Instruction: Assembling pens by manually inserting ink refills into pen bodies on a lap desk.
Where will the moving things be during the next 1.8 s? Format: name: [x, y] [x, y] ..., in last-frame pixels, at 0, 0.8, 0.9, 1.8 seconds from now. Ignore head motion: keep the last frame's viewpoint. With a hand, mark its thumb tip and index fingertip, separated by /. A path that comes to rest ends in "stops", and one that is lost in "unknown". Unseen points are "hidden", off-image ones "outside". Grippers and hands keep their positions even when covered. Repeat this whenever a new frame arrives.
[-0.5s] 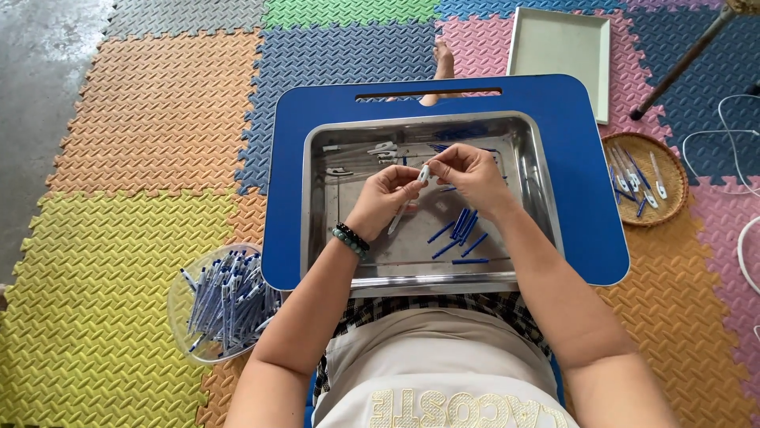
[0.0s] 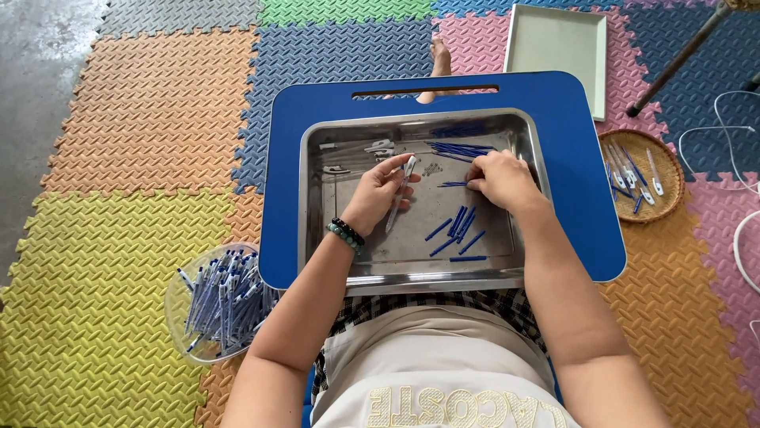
blue ink refill: [456, 183] [437, 167] [436, 171] hidden
left hand: [402, 171]/[411, 155] [406, 181]/[419, 167] [410, 187]/[423, 175] [386, 157]/[397, 137]
right hand: [469, 184]/[471, 180] [444, 166]/[443, 164] [440, 163]/[441, 159] [437, 193]/[441, 184]

